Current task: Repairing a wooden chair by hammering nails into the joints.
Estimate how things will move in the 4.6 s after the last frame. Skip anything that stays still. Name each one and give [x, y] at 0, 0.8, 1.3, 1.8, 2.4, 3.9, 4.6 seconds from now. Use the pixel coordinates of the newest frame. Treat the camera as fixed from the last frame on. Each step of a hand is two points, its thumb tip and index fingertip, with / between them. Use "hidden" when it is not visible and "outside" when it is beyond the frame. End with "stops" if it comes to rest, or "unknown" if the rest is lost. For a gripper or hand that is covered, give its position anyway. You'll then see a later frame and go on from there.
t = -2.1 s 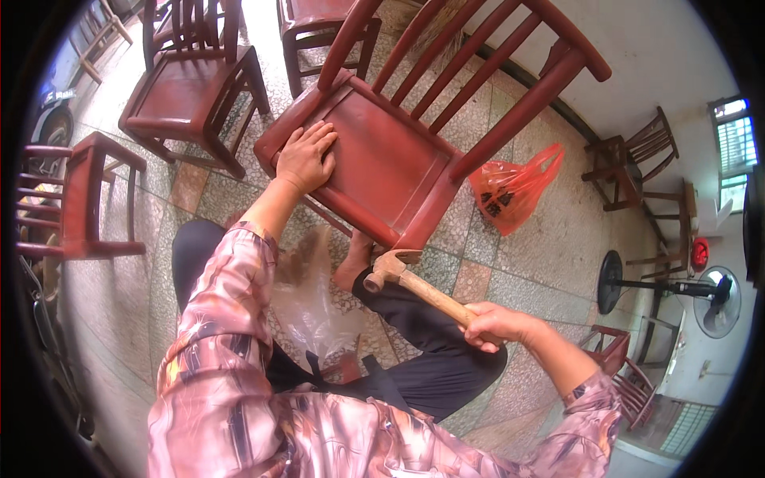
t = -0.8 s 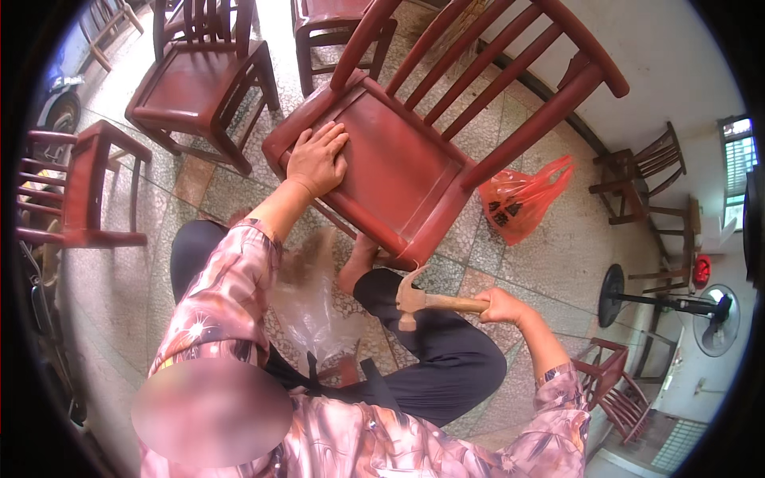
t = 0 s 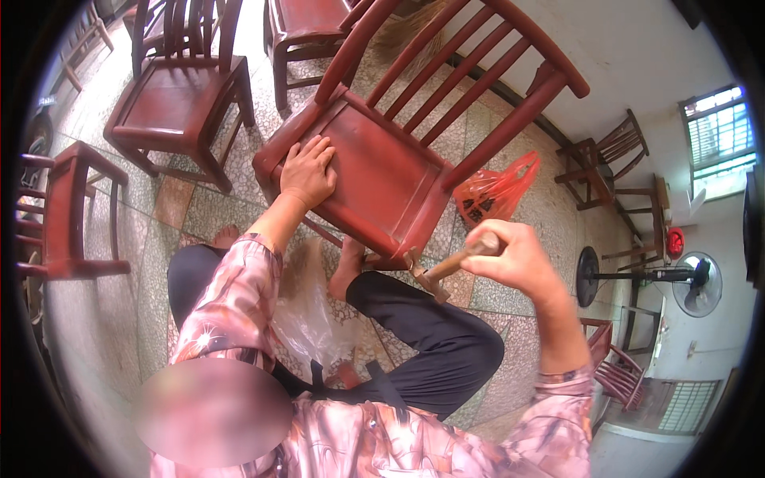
claw hammer with wooden handle: [452, 263] [431, 235] [451, 282] [449, 223] [424, 270] [446, 312] [450, 290]
left hand: [327, 168]/[331, 149] [337, 168]/[338, 150] [329, 169]/[332, 150] [328, 169]/[333, 151] [331, 170]/[333, 148] [329, 174]/[338, 154] [363, 244]/[370, 230]
right hand: [469, 264]/[477, 252] [428, 169]/[441, 179] [515, 258]/[517, 269] [451, 145]/[459, 152] [431, 246]/[449, 245] [530, 295]/[526, 313] [520, 263]/[518, 278]

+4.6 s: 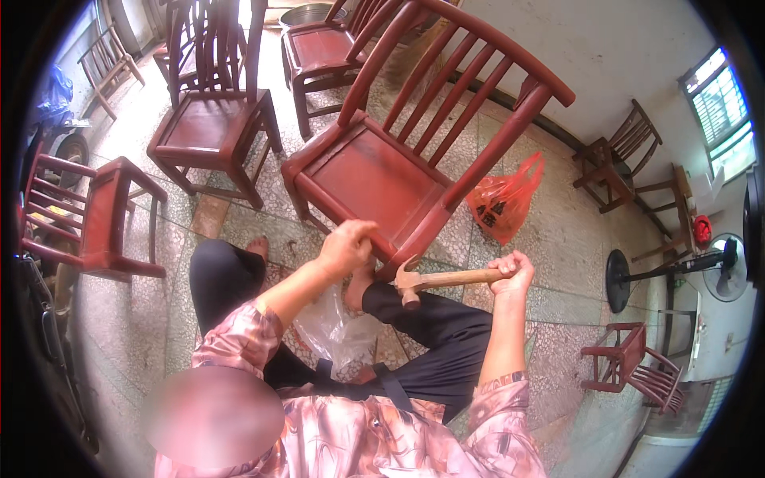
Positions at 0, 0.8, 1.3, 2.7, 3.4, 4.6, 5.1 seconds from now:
claw hammer with wooden handle: [452, 278] [416, 330] [453, 322] [464, 284] [411, 308] [439, 270] [401, 329]
left hand: [366, 238]/[372, 226] [382, 323]/[387, 331] [351, 249]/[348, 216] [331, 247]/[335, 209] [331, 249]/[338, 207] [329, 249]/[339, 207] [340, 243]/[338, 207]
right hand: [518, 245]/[518, 260] [456, 317]/[457, 300] [436, 346]/[447, 336] [437, 304]/[450, 298] [392, 331]/[404, 321] [447, 305]/[455, 291] [407, 336]/[404, 340]

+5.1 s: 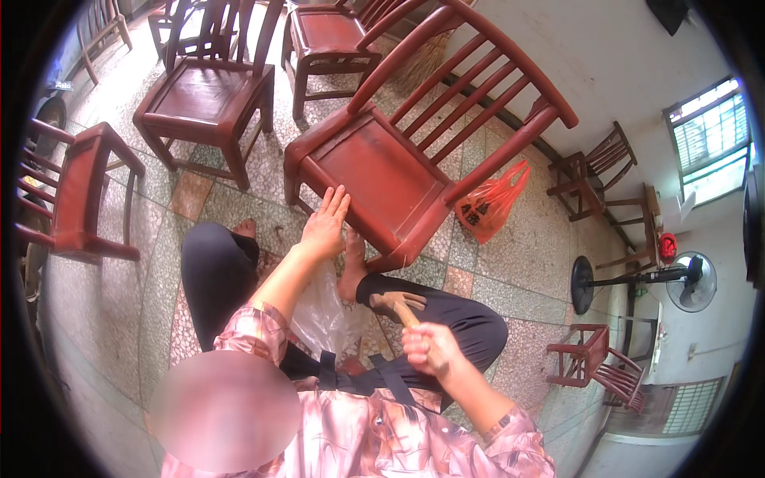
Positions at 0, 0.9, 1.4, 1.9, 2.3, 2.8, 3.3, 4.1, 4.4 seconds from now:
claw hammer with wooden handle: [409, 320] [440, 285] [478, 288] [434, 289] [408, 291] [431, 291] [439, 272] [475, 231] [481, 259]
left hand: [346, 232]/[347, 195] [334, 237]/[347, 194] [334, 236]/[347, 195] [332, 236]/[346, 196] [330, 234]/[346, 193] [329, 234]/[345, 195] [329, 234]/[347, 193] [348, 230]/[349, 195] [350, 231]/[351, 195]
right hand: [415, 327]/[412, 331] [447, 298]/[439, 300] [474, 296]/[469, 293] [421, 295]/[423, 296] [394, 306]/[396, 302] [417, 301]/[420, 297] [429, 300]/[430, 290] [470, 243]/[467, 243] [481, 272]/[466, 269]

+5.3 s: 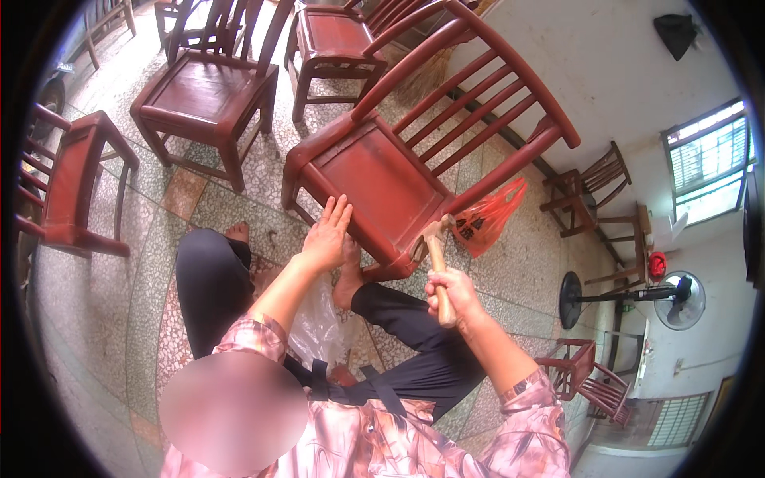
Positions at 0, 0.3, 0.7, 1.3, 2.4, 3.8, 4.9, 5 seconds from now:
claw hammer with wooden handle: [439, 263] [433, 275] [436, 275] [445, 247] [411, 279] [548, 269] [472, 283] [458, 279]
bent metal nail: hidden hidden hidden hidden hidden hidden [418, 271] [391, 278]
left hand: [343, 242]/[348, 206] [339, 243]/[346, 204] [346, 228]/[353, 199] [396, 222]/[396, 194] [390, 217]/[393, 199] [399, 217]/[406, 193] [402, 272]/[408, 258] [384, 290]/[386, 282]
right hand: [431, 274]/[429, 275] [442, 281]/[434, 273] [444, 303]/[437, 279] [434, 243]/[444, 251] [379, 321]/[384, 317] [565, 268]/[566, 267] [533, 265]/[536, 263] [511, 260]/[515, 255]

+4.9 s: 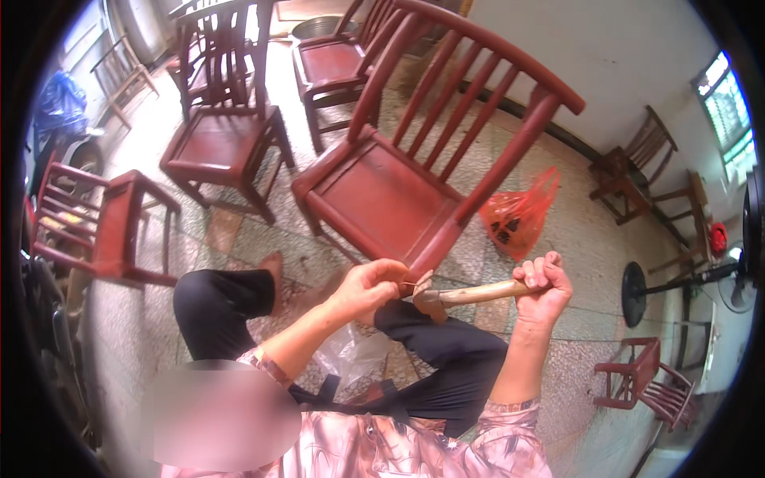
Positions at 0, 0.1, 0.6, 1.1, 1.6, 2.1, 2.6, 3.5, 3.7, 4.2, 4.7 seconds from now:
claw hammer with wooden handle: [478, 293] [457, 290] [413, 312] [407, 327] [411, 296] [390, 294] [406, 291] [415, 290] [418, 290] [437, 293] [482, 301]
clear plastic bag: [349, 347] [349, 347] [349, 347] [349, 347] [349, 347] [344, 322] [314, 325] [319, 297] [320, 303] [318, 306] [324, 312]
bent metal nail: [409, 284] [390, 294] [375, 324] hidden hidden hidden hidden hidden hidden hidden hidden
left hand: [397, 286]/[406, 272] [384, 305]/[389, 297] [372, 335]/[373, 330] [352, 324]/[356, 320] [297, 332]/[292, 331] [346, 325]/[348, 319] [279, 303]/[274, 299] [339, 304]/[337, 298] [340, 305]/[340, 298] [320, 328]/[322, 325] [333, 347]/[332, 349]
right hand: [550, 265]/[554, 262] [518, 263]/[524, 256] [442, 302]/[452, 289] [426, 298]/[434, 289] [446, 286]/[457, 276] [430, 277]/[443, 265] [449, 276]/[460, 265] [434, 287]/[448, 281] [428, 297]/[439, 292] [448, 288]/[458, 285] [526, 280]/[528, 279]

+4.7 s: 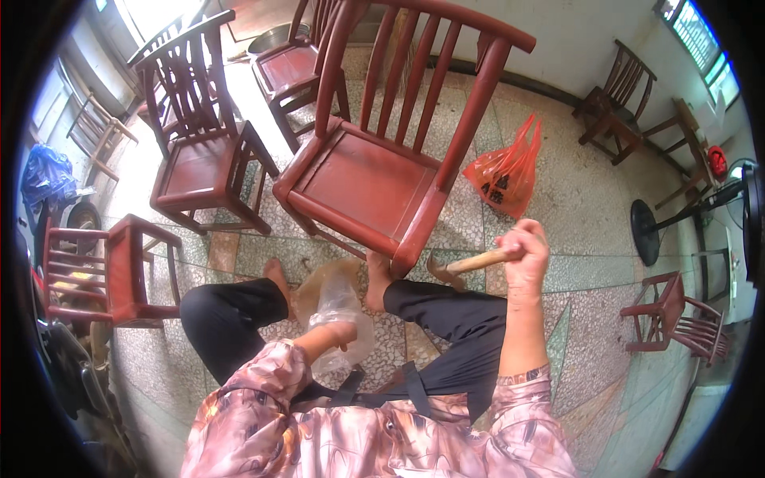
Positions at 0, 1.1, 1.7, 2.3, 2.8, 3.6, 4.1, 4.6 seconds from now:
claw hammer with wooden handle: [478, 262] [408, 396] [452, 367] [467, 328] [451, 333] [448, 318] [435, 308] [455, 330]
clear plastic bag: [333, 308] [356, 338] stops
straight metal nail: hidden hidden [363, 329] [385, 258] [380, 253] hidden hidden hidden
left hand: [350, 341]/[350, 344] [363, 340]/[367, 344] [352, 336]/[359, 327] [393, 262]/[390, 255] [396, 251]/[394, 246] [404, 254]/[404, 250] stops
right hand: [520, 231]/[522, 230] [447, 419]/[434, 401] [442, 396]/[448, 383] [455, 336]/[451, 332] [433, 342]/[441, 339] [428, 335]/[434, 325] [419, 317]/[425, 315] [439, 334]/[439, 328]

